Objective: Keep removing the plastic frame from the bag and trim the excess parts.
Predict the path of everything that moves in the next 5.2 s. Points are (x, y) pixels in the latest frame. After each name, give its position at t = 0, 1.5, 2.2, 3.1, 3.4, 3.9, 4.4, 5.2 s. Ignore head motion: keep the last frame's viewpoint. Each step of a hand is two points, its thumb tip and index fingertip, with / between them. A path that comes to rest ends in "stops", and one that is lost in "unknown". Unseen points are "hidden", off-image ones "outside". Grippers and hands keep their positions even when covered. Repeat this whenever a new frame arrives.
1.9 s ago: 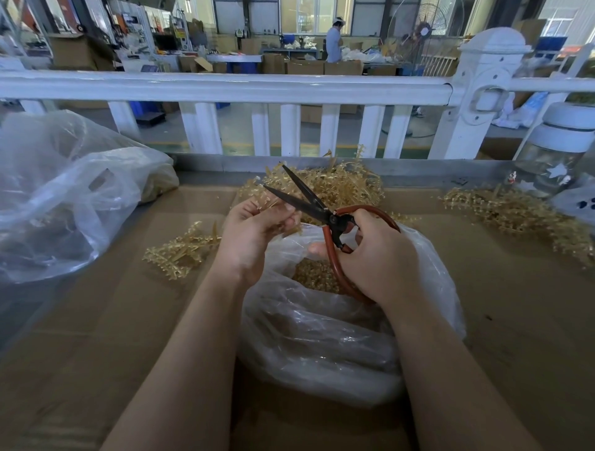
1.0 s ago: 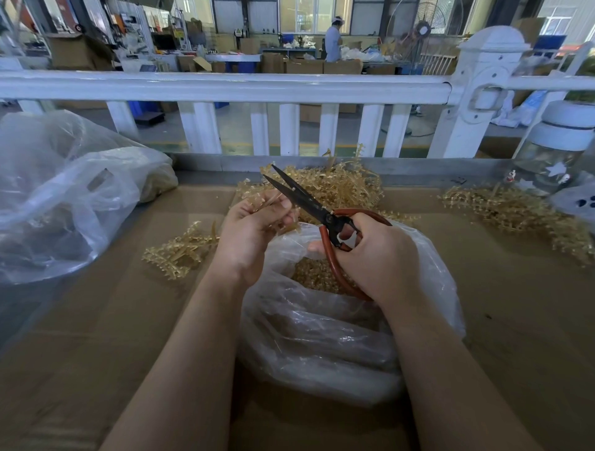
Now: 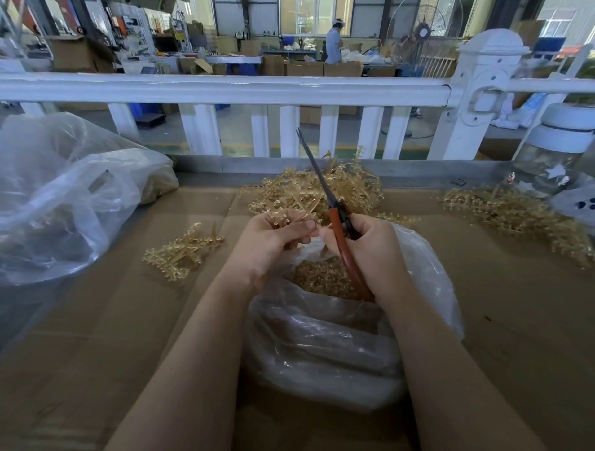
red-handled black scissors: (339, 215) (331, 225) (332, 224) (335, 225) (355, 207) (344, 209) (352, 205) (332, 227)
golden plastic sprue frame: (296, 220) (289, 226) (289, 225) (293, 223) (311, 229) (314, 229) (315, 220) (306, 227)
left hand: (315, 226)/(318, 228) (289, 213)/(288, 215) (291, 208)/(290, 213) (282, 207)/(288, 209) (301, 215)/(302, 215) (311, 224)/(305, 218) (297, 203)/(312, 211) (289, 206)/(303, 214)
right hand: (318, 231)/(324, 237) (309, 244)/(340, 242) (311, 239)/(346, 247) (319, 233)/(330, 247) (339, 233)/(334, 241) (324, 230)/(329, 239) (328, 225)/(333, 230) (309, 242)/(336, 236)

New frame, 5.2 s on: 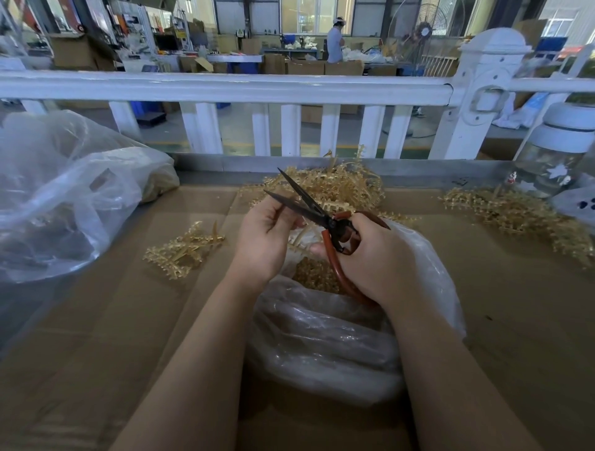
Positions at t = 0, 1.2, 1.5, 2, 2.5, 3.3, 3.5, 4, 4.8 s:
red-handled black scissors: (333, 225) (331, 225) (332, 222) (353, 202) (370, 193) (325, 225) (331, 223) stops
golden plastic sprue frame: (307, 225) (306, 225) (307, 220) (322, 215) (326, 206) (298, 200) (295, 199) (293, 195) (291, 193)
left hand: (290, 204)/(304, 212) (292, 202)/(306, 210) (287, 201)/(297, 213) (306, 196)/(310, 204) (323, 226)/(325, 229) (286, 203)/(290, 200) (293, 205)/(291, 196) (296, 207)/(295, 196) (294, 203)/(290, 189)
right hand: (310, 240)/(337, 234) (312, 245)/(328, 242) (306, 240)/(327, 242) (327, 223)/(333, 232) (340, 208)/(348, 220) (301, 244)/(322, 242) (306, 241)/(329, 234) (307, 242)/(334, 234) (307, 244)/(332, 238)

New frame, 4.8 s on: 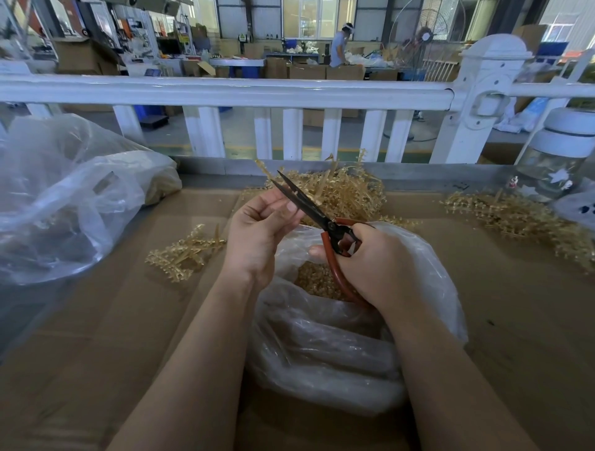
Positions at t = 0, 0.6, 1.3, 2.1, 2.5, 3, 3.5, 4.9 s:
red-handled black scissors: (333, 229) (334, 228) (333, 227) (347, 212) (342, 213) (342, 213) (335, 225) (334, 227)
golden plastic sprue frame: (294, 197) (298, 194) (299, 195) (321, 220) (320, 219) (314, 214) (296, 198) (293, 195)
left hand: (296, 207)/(293, 193) (300, 212)/(296, 197) (301, 214)/(299, 200) (326, 234)/(318, 214) (321, 223)/(321, 222) (310, 210)/(311, 218) (294, 206)/(297, 215) (290, 206)/(297, 211)
right hand: (310, 247)/(334, 242) (310, 245)/(336, 241) (309, 245)/(335, 247) (327, 227)/(329, 235) (328, 229)/(331, 237) (326, 227)/(334, 235) (312, 244)/(342, 238) (309, 245)/(336, 234)

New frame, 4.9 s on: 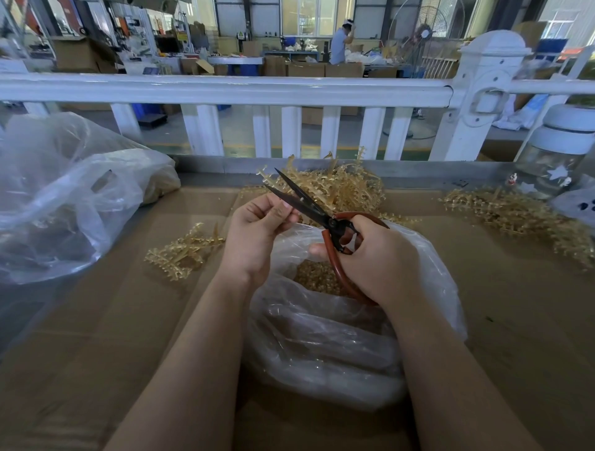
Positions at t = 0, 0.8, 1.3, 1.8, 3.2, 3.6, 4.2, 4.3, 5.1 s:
golden plastic sprue frame: (292, 193) (292, 194) (297, 196) (296, 195) (311, 211) stops
left hand: (288, 204)/(296, 210) (292, 206)/(296, 210) (295, 207)/(298, 208) (292, 206)/(296, 211) (297, 208)/(301, 218) (296, 210)/(297, 218) (298, 212)/(299, 212) (298, 211)/(301, 213) (289, 205)/(294, 208)
right hand: (307, 243)/(335, 232) (311, 240)/(340, 237) (314, 240)/(341, 237) (310, 241)/(338, 241) (307, 243)/(345, 242) (308, 244)/(347, 244) (307, 243)/(348, 247) (308, 242)/(350, 248) (310, 244)/(339, 239)

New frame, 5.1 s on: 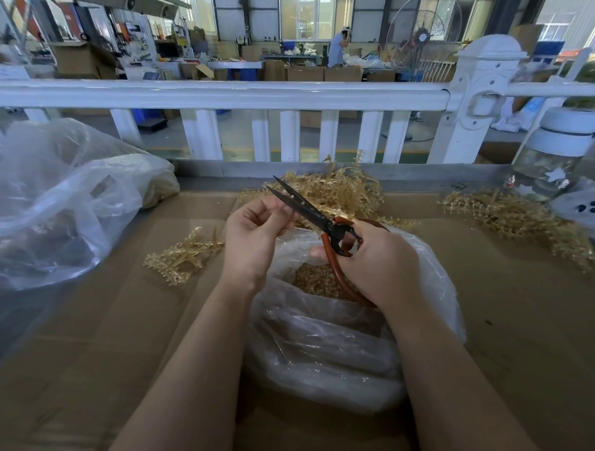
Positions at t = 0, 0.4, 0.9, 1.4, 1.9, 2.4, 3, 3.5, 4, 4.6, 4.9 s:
red-handled black scissors: (333, 229) (334, 229) (334, 229) (334, 229) (334, 228) (334, 224) (349, 212) (377, 199) (385, 198) stops
golden plastic sprue frame: (310, 213) (312, 216) (312, 215) (313, 215) (314, 214) (296, 217) (299, 229) (320, 226) (324, 221) (328, 214) (328, 221)
left hand: (288, 209)/(292, 212) (293, 220)/(301, 220) (289, 210)/(300, 214) (290, 214)/(306, 211) (293, 212)/(307, 210) (259, 208)/(269, 204) (259, 209)/(282, 205) (272, 186)/(292, 203) (323, 245)/(320, 220) (315, 239)/(314, 215) (316, 221)/(307, 198)
right hand: (308, 248)/(337, 242) (309, 247)/(341, 243) (310, 247)/(340, 245) (308, 248)/(337, 239) (307, 248)/(334, 239) (307, 243)/(323, 247) (326, 220)/(329, 245) (345, 218)/(346, 228) (353, 210)/(351, 225) (356, 215)/(347, 214) (356, 215)/(346, 215)

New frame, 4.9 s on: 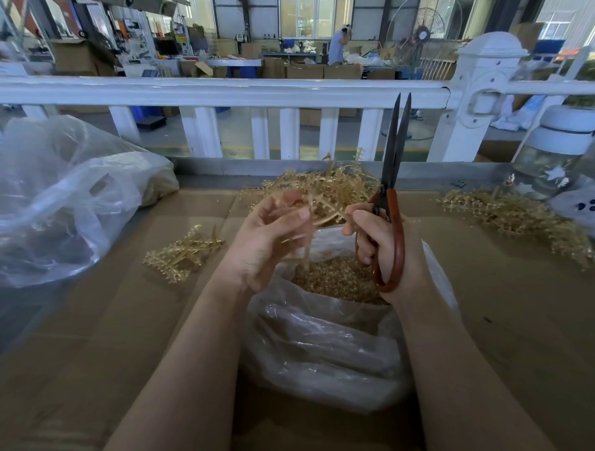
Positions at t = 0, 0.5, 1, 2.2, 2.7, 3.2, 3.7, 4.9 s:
red-handled black scissors: (387, 194) (381, 196) (381, 196) (333, 223) (333, 222) (332, 222) (333, 222) (345, 212)
golden plastic sprue frame: (327, 219) (334, 225) (292, 213) (317, 213) (318, 212) (318, 213) (319, 213) (304, 220)
left hand: (315, 218)/(306, 196) (331, 225)/(329, 229) (275, 194)/(277, 201) (302, 214)/(304, 210) (301, 214)/(303, 210) (300, 212)/(302, 208) (302, 214)/(301, 208) (286, 207)/(282, 201)
right hand: (355, 213)/(346, 213) (348, 207)/(341, 214) (352, 208)/(349, 219) (307, 242)/(335, 232) (310, 238)/(342, 235) (308, 242)/(339, 241) (310, 239)/(334, 234) (324, 225)/(347, 237)

